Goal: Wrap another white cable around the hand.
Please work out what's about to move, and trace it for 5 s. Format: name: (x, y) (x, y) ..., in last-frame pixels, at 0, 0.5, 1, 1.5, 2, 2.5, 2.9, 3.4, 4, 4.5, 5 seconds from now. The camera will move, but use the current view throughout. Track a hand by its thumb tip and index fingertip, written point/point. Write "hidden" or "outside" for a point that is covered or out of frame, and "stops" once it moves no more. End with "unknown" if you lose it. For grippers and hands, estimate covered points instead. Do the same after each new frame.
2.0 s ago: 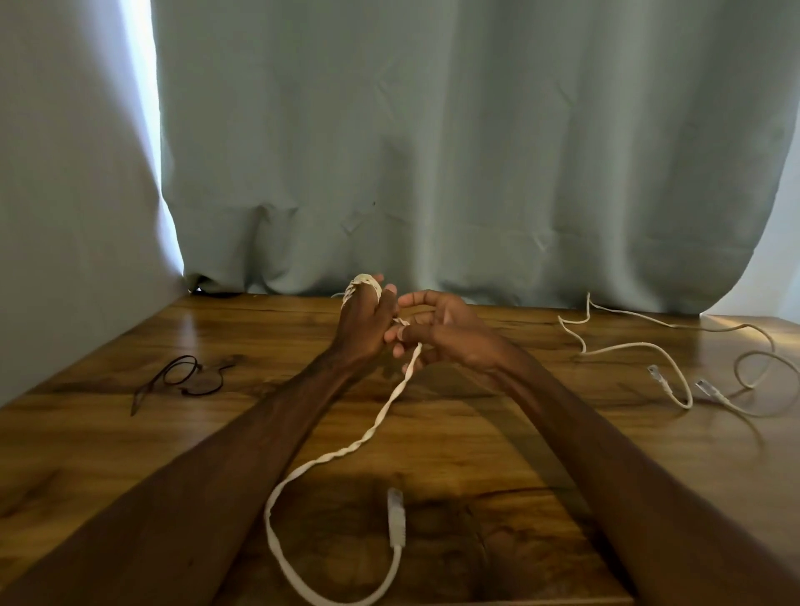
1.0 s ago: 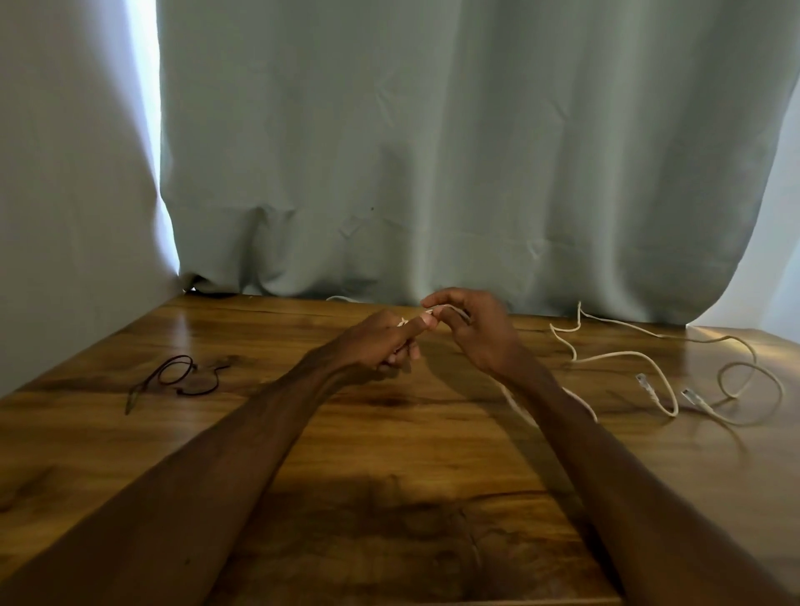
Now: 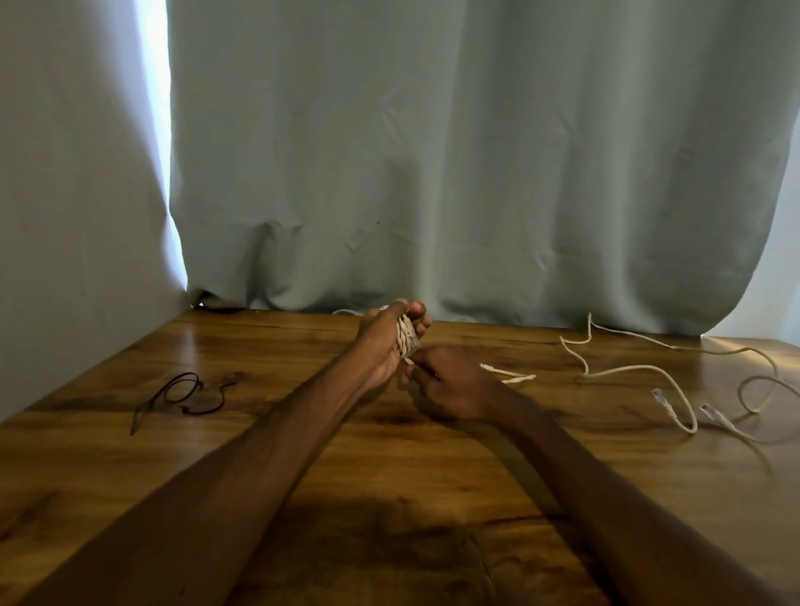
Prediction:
twisted white ethernet cable: (406, 335) (389, 328) (414, 323) (439, 338) (409, 328) (389, 320) (396, 323) (411, 330) (422, 344) (432, 357) (425, 378)
left hand: (408, 303)/(421, 308) (388, 300)/(400, 300) (425, 302)/(435, 336) (458, 321)/(447, 358) (425, 279)/(433, 287) (393, 288)/(399, 291) (398, 291)/(405, 294) (417, 309)/(425, 335) (431, 290)/(455, 353) (444, 300)/(466, 360) (431, 299)/(452, 353)
right hand: (412, 367)/(405, 383) (411, 364)/(426, 377) (428, 321)/(421, 325) (485, 313)/(468, 300) (425, 365)/(416, 352) (400, 371)/(392, 352) (409, 332)/(393, 358) (417, 318)/(412, 337) (424, 326)/(427, 318) (445, 314)/(436, 345) (442, 314)/(434, 338)

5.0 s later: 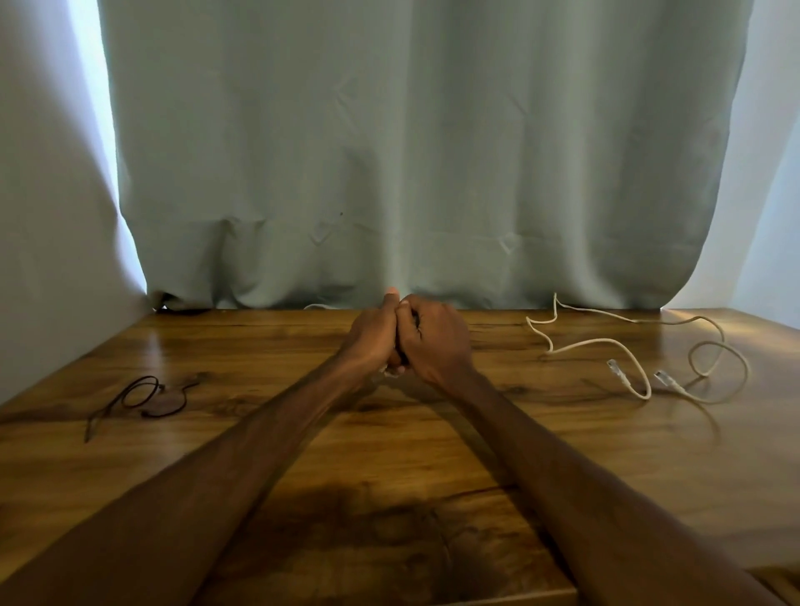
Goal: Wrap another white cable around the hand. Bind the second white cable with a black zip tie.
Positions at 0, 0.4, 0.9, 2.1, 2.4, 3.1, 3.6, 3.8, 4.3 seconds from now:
twisted white ethernet cable: (390, 365) (390, 365) (358, 353) (183, 328) (258, 350) (340, 322) stops
black zip tie: (180, 407) (180, 407) (180, 407) (204, 393) (293, 332) (332, 349) (333, 335) (333, 339) (337, 330)
left hand: (392, 286)/(415, 338) (379, 279)/(390, 320) (365, 293)/(371, 338) (163, 298)/(176, 312) (251, 313)/(247, 338) (328, 291)/(338, 324) (325, 290)/(323, 333) stops
right hand: (402, 301)/(398, 325) (401, 290)/(396, 328) (373, 280)/(375, 319) (214, 396)/(218, 402) (303, 335)/(296, 333) (328, 360)/(329, 367) (332, 351)/(320, 354) (328, 349)/(323, 360) (334, 341)/(327, 349)

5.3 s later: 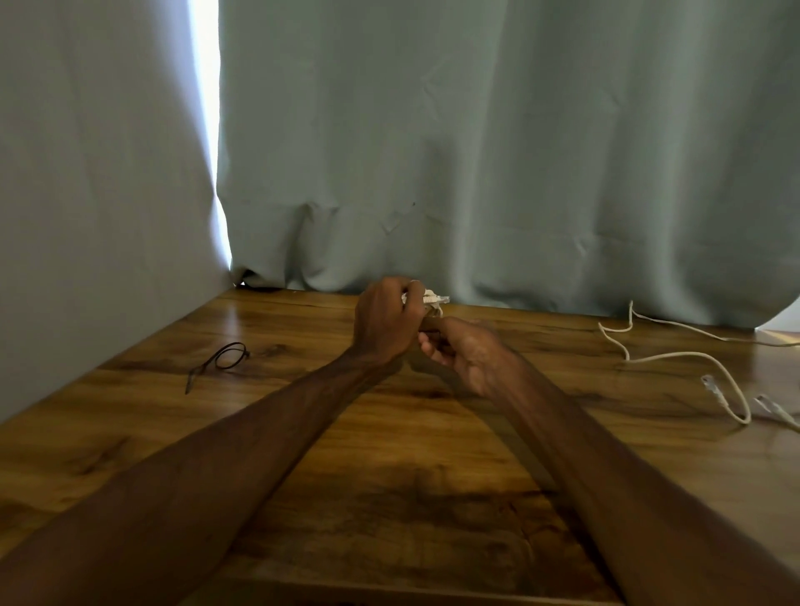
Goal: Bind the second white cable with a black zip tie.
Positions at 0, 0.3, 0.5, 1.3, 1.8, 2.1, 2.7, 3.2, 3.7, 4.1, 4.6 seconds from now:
black zip tie: (426, 317) (425, 318) (424, 319) (420, 309) (423, 308) (421, 283) (414, 279) (411, 278) (422, 306) (425, 306) (418, 298)
left hand: (413, 281)/(415, 311) (413, 276)/(416, 307) (415, 278)/(413, 303) (411, 278)/(415, 297) (413, 281)/(410, 288) (425, 278)/(418, 282) (419, 274)/(415, 280) (414, 269)/(405, 277) (425, 275)/(413, 281) (417, 281)/(415, 282) (413, 279)/(409, 279)
right hand: (415, 324)/(414, 327) (412, 322)/(414, 326) (408, 326)/(411, 329) (415, 318)/(418, 315) (415, 322)/(416, 323) (416, 315)/(418, 319) (418, 317)/(418, 313) (416, 309)/(417, 306) (419, 311)/(421, 309) (423, 310)/(421, 307) (418, 315)/(417, 316)

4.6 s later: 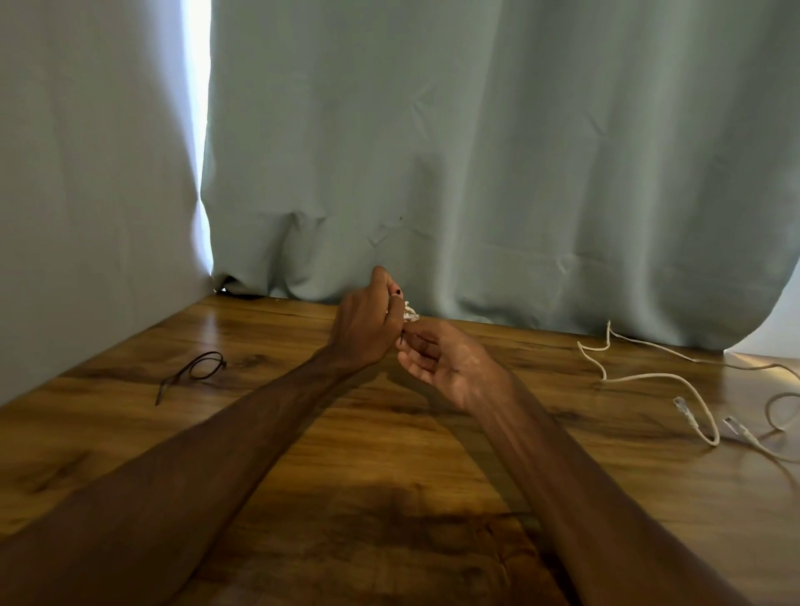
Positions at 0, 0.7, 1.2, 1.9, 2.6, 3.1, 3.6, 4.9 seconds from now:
twisted white ethernet cable: (409, 315) (398, 345) (398, 348) (422, 353) (418, 347) (419, 356) (420, 350) (424, 348)
black zip tie: (401, 312) (404, 313) (401, 326) (429, 323) (417, 311) (426, 328) (426, 321) (428, 318)
left hand: (397, 293)/(392, 292) (396, 296)/(397, 301) (393, 310)/(401, 321) (408, 330)/(424, 338) (413, 303)/(415, 306) (419, 317)/(419, 318) (419, 310)/(419, 313) (424, 310)/(424, 313)
right hand: (400, 330)/(399, 330) (413, 335)/(410, 314) (411, 336)/(407, 321) (440, 309)/(436, 311) (424, 306)/(425, 299) (434, 322)/(435, 318) stops

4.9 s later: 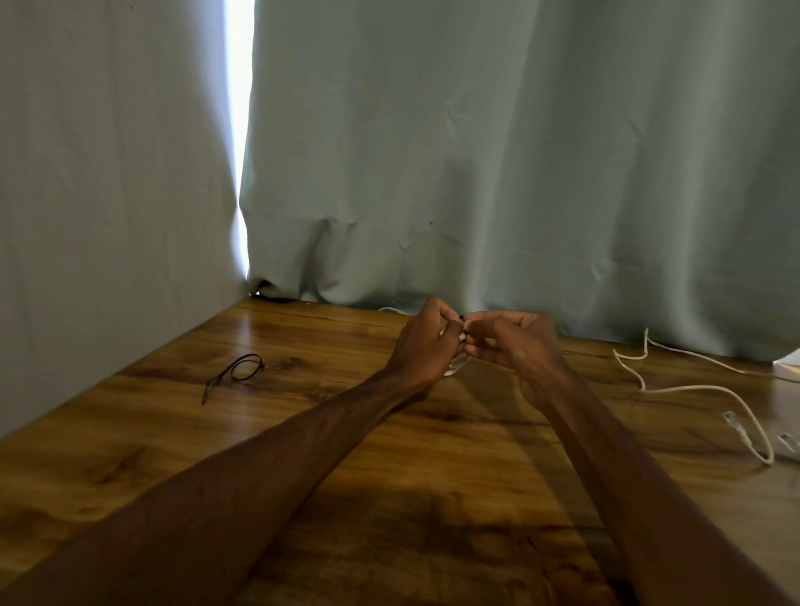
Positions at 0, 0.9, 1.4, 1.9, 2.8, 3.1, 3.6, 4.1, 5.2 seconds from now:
twisted white ethernet cable: (458, 355) (457, 358) (457, 356) (457, 357) (459, 362) (464, 366) (464, 363) (466, 363) (483, 381)
black zip tie: (462, 325) (464, 329) (461, 328) (463, 328) (474, 337) (477, 342) (473, 336) (476, 341) (490, 349)
left hand: (458, 316)/(458, 319) (458, 318)/(458, 324) (457, 318)/(455, 321) (457, 317)/(457, 322) (474, 337)/(472, 333) (475, 339)/(470, 336) (480, 344)/(470, 334) (479, 350)/(472, 343) (483, 348)/(476, 371)
right hand: (471, 327)/(469, 325) (469, 332)/(469, 330) (470, 329)/(469, 326) (469, 328)/(468, 327) (478, 331)/(480, 328) (477, 331)/(482, 329) (474, 333)/(479, 329) (478, 337)/(479, 334) (497, 332)/(488, 333)

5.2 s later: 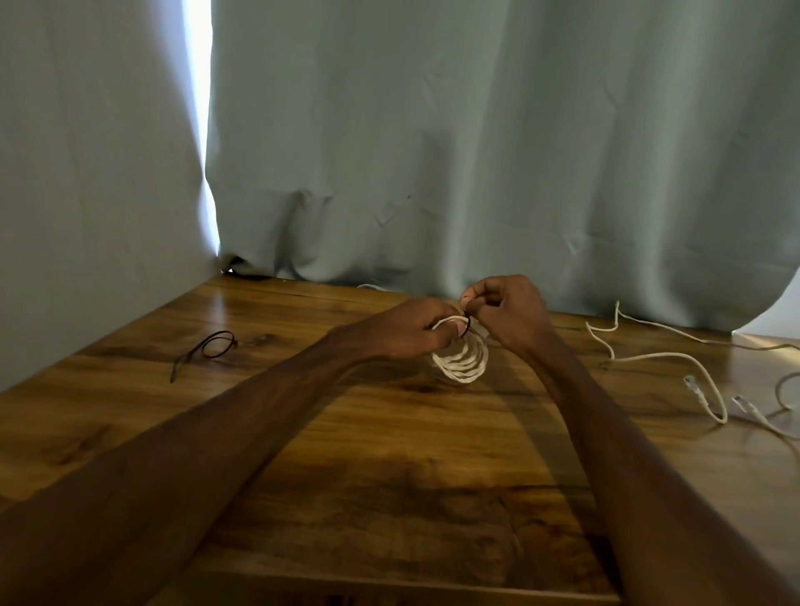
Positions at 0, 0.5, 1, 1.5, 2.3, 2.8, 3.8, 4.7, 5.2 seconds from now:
twisted white ethernet cable: (460, 352) (445, 348) stops
black zip tie: (468, 321) (450, 315) (458, 314) (451, 318) (447, 308) (451, 315) (457, 318) stops
left hand: (460, 320)/(453, 343) (445, 316)/(448, 336) (454, 313)/(450, 340) (453, 314)/(451, 341) (453, 311)/(441, 337) stops
right hand: (474, 305)/(465, 306) (459, 298)/(451, 300) (474, 282)/(467, 281) (462, 311)/(454, 299) (454, 302)/(449, 294) (461, 312)/(457, 307) (462, 311)/(461, 306) (469, 316)/(463, 304) (469, 323)/(464, 308)

